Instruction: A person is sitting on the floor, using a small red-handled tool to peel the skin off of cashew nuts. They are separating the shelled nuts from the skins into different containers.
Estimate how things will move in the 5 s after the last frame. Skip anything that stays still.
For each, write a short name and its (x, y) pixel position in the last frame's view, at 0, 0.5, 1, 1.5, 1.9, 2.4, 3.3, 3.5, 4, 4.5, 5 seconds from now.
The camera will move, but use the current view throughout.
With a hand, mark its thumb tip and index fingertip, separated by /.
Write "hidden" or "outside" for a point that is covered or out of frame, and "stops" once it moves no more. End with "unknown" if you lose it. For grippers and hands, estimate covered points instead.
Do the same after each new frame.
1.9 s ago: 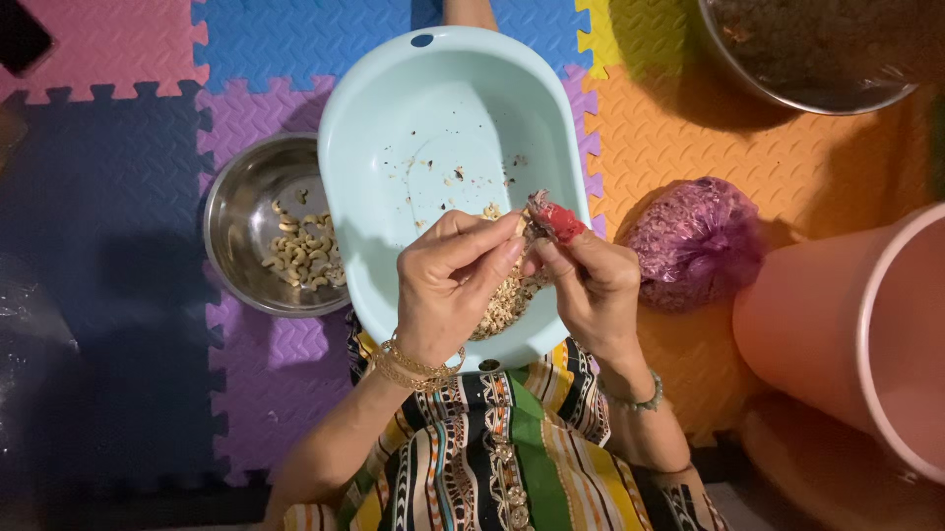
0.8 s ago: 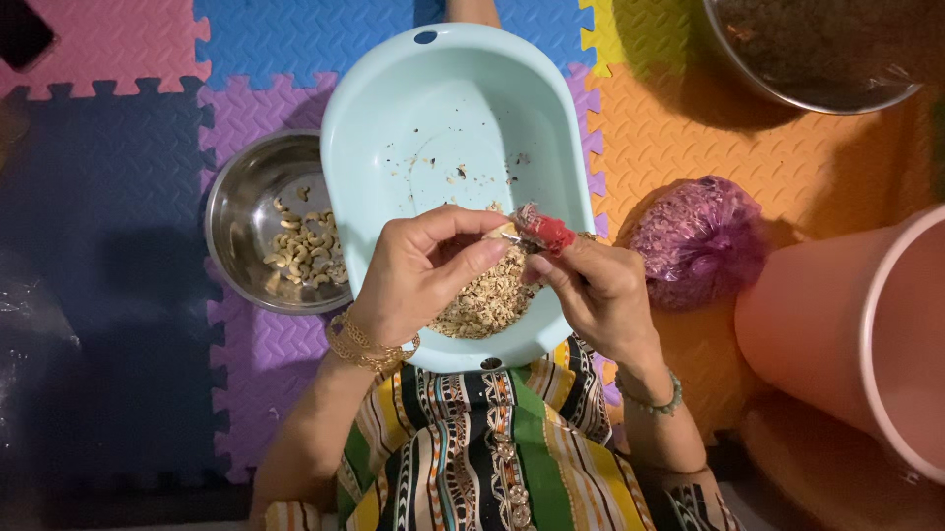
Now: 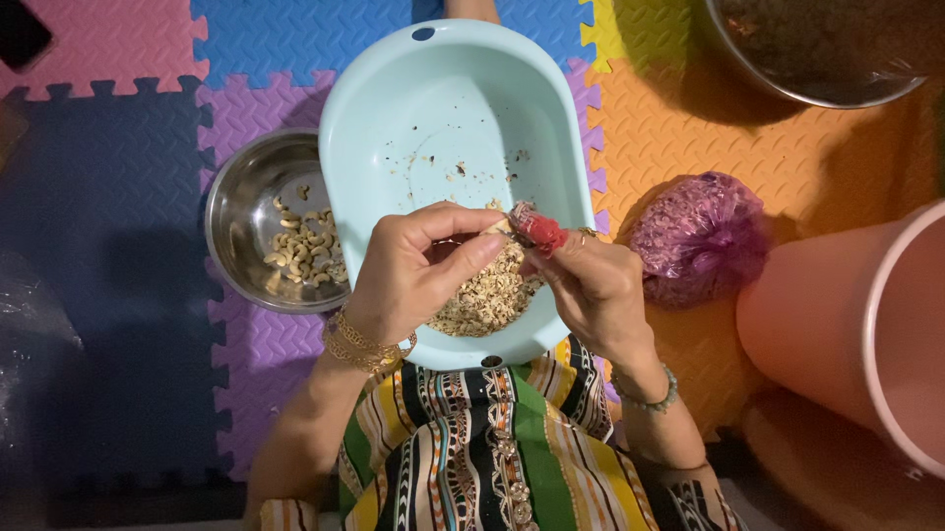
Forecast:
small peeling knife: (529, 243) (524, 229) (522, 224) (521, 225) (523, 225) (524, 225) (527, 225) (527, 225) (532, 224) (534, 224) (539, 231)
cashew nut: (501, 227) (514, 212) (512, 209) (510, 207) (511, 208) (512, 210) (515, 207) (517, 208) (518, 210) (516, 218) (509, 222)
left hand: (494, 242)/(510, 226) (493, 231)/(509, 210) (499, 236)/(509, 211) (502, 233)/(508, 200) (503, 239)/(510, 203) (504, 240)/(510, 207) (500, 238)/(510, 204) (505, 241)/(512, 207) (498, 240)/(509, 209) (508, 244)/(520, 212) (491, 236)/(511, 204)
right hand: (534, 255)/(520, 234) (528, 239)/(527, 197) (527, 235)/(517, 203) (522, 239)/(505, 221) (523, 237)/(507, 213) (525, 239)/(517, 202) (529, 239)/(517, 208) (529, 239)/(519, 206) (532, 242)/(521, 208) (541, 233)/(530, 200) (550, 244)/(525, 214)

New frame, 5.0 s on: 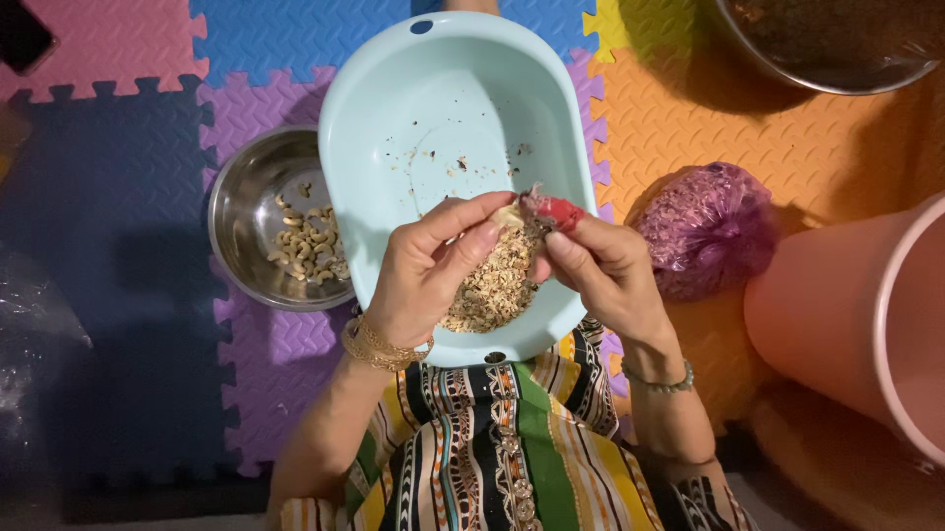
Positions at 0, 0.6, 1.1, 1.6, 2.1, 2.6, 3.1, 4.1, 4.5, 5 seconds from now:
small peeling knife: (539, 226) (534, 236) (528, 236) (528, 242) (528, 245) (529, 244) (533, 241) (528, 245) (525, 242) (528, 237)
cashew nut: (508, 217) (500, 217) (499, 217) (503, 215) (503, 221) (501, 227) (503, 234) (505, 243) (508, 248) (500, 210)
left hand: (490, 231)/(509, 199) (487, 222)/(498, 200) (492, 223)/(497, 203) (494, 221)/(501, 206) (491, 224)/(502, 206) (490, 231)/(499, 210) (491, 234)/(506, 209) (492, 237)/(507, 213) (495, 238)/(505, 198) (485, 223)/(491, 189)
right hand: (550, 239)/(524, 209) (541, 248)/(514, 220) (531, 243)/(513, 218) (532, 252)/(513, 235) (531, 259)/(515, 229) (530, 256)/(516, 226) (535, 253)/(517, 217) (532, 262)/(517, 236) (527, 252)/(516, 237) (530, 257)/(508, 252)

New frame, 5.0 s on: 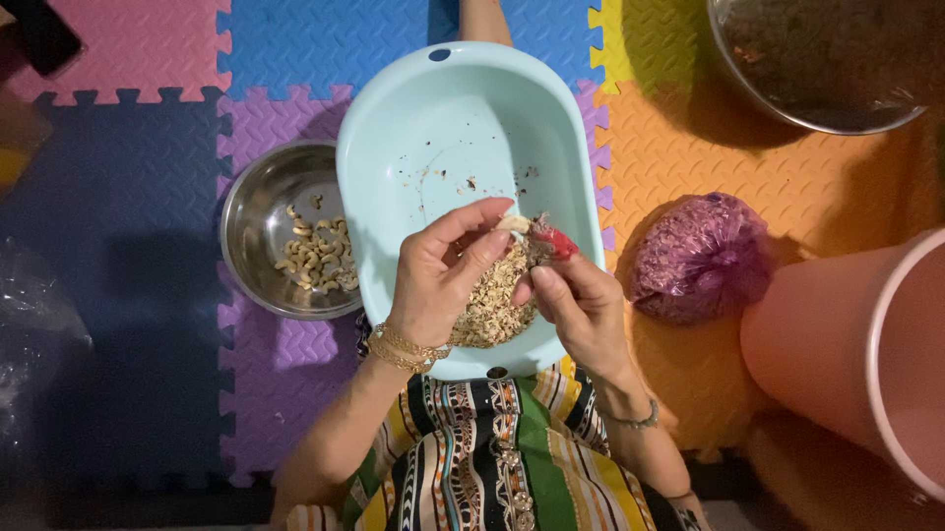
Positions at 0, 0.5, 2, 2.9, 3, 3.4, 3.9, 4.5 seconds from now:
small peeling knife: (539, 252) (541, 251) (539, 247) (544, 275) (545, 274) (547, 279) (550, 269) (548, 271)
left hand: (500, 237)/(507, 206) (511, 250)/(524, 230) (518, 247)/(526, 224) (324, 239)/(274, 208) (367, 235)/(362, 224) (504, 237)/(510, 225) (509, 237)/(512, 223) (497, 258)/(505, 228)
right hand: (540, 272)/(519, 266) (540, 264)/(526, 246) (544, 261)/(533, 239) (546, 256)/(538, 254) (547, 256)/(542, 257) (538, 264)/(540, 270) (540, 264)/(544, 267) (553, 286)/(537, 256)

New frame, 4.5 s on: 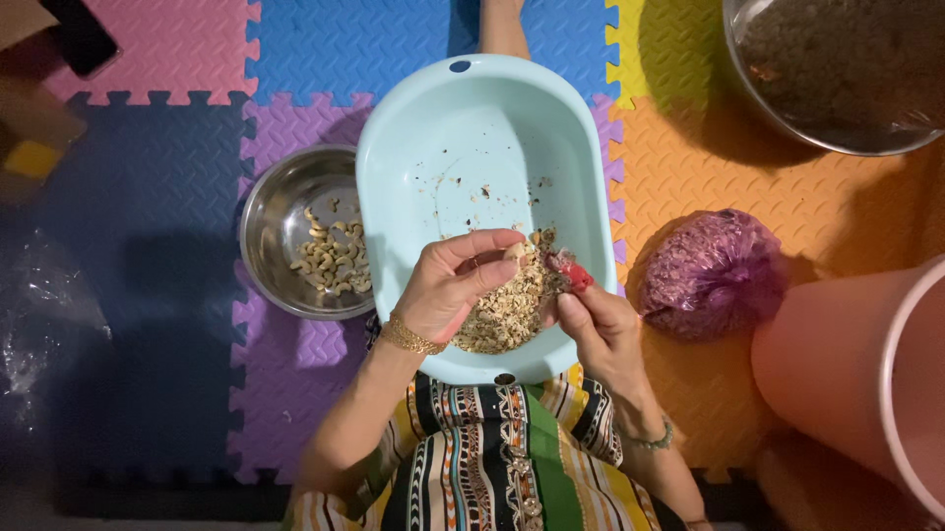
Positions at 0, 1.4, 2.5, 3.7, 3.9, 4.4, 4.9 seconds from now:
cashew nut: (515, 254) (534, 282) (537, 288) (544, 284) (541, 268) (543, 256) (543, 254)
left hand: (509, 268)/(517, 239) (522, 278)/(534, 258) (529, 283)/(539, 263) (536, 278)/(548, 265) (530, 271)/(537, 257) (531, 272)/(547, 244) (523, 269)/(539, 241)
right hand: (562, 298)/(548, 268) (545, 294)/(536, 270) (546, 297)/(539, 278) (559, 287)/(555, 295) (567, 276)/(557, 286) (564, 285)/(561, 249) (566, 293)/(564, 258)

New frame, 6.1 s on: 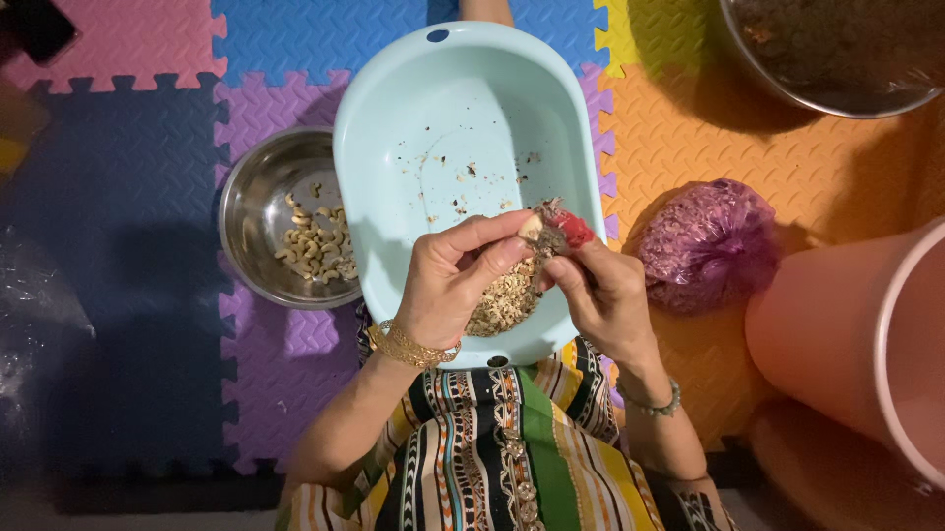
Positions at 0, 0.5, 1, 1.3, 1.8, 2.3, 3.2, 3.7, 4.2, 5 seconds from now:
small peeling knife: (549, 245) (552, 241) (552, 244) (556, 240) (554, 244) (576, 236) (557, 241) (550, 232) stops
cashew nut: (530, 229) (532, 235) (533, 228) (535, 236) (534, 230) (536, 228) (533, 216) (529, 213) (531, 212) (518, 208)
left hand: (518, 249)/(528, 221) (521, 249)/(533, 224) (517, 252)/(527, 222) (520, 254)/(532, 225) (516, 250)/(528, 222) (519, 246)/(532, 218) (514, 239)/(528, 206) (511, 231)/(512, 185) (517, 232)/(529, 201) (496, 210)/(513, 195)
right hand: (552, 262)/(547, 227) (556, 251)/(546, 227) (554, 258)/(554, 215) (560, 252)/(550, 222) (552, 256)/(548, 219) (578, 245)/(566, 212) (550, 249)/(550, 197) (551, 249)/(548, 207) (552, 245)/(547, 206) (552, 249)/(540, 220)

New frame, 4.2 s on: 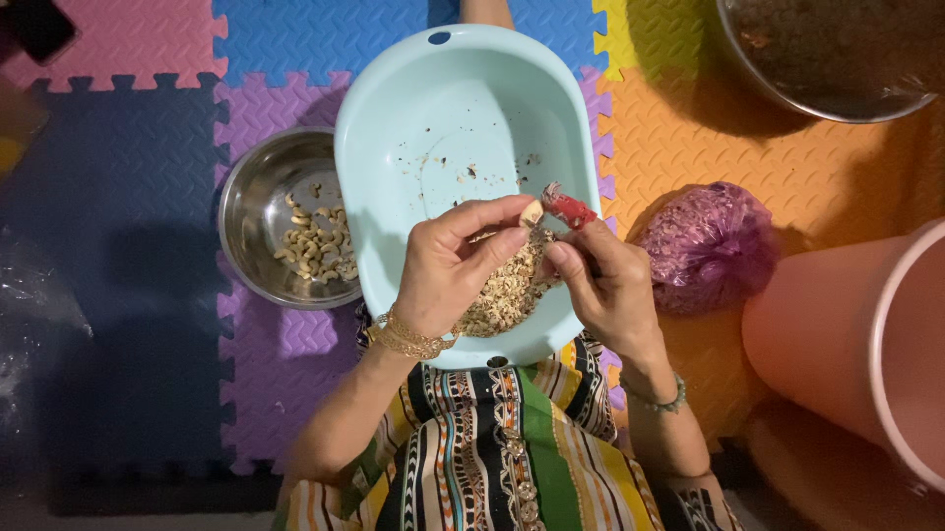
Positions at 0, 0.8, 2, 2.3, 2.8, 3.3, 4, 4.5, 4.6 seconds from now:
left hand: (518, 232)/(530, 201) (497, 211)/(514, 195) (503, 211)/(519, 196) (516, 232)/(522, 185) (511, 239)/(524, 195) stops
right hand: (552, 245)/(547, 207) (552, 249)/(540, 221) (543, 251)/(538, 211) (547, 246)/(541, 208) (544, 250)/(539, 220) (541, 241)/(539, 231) (547, 256)/(537, 241) (546, 247)/(530, 232) (552, 245)/(532, 230)

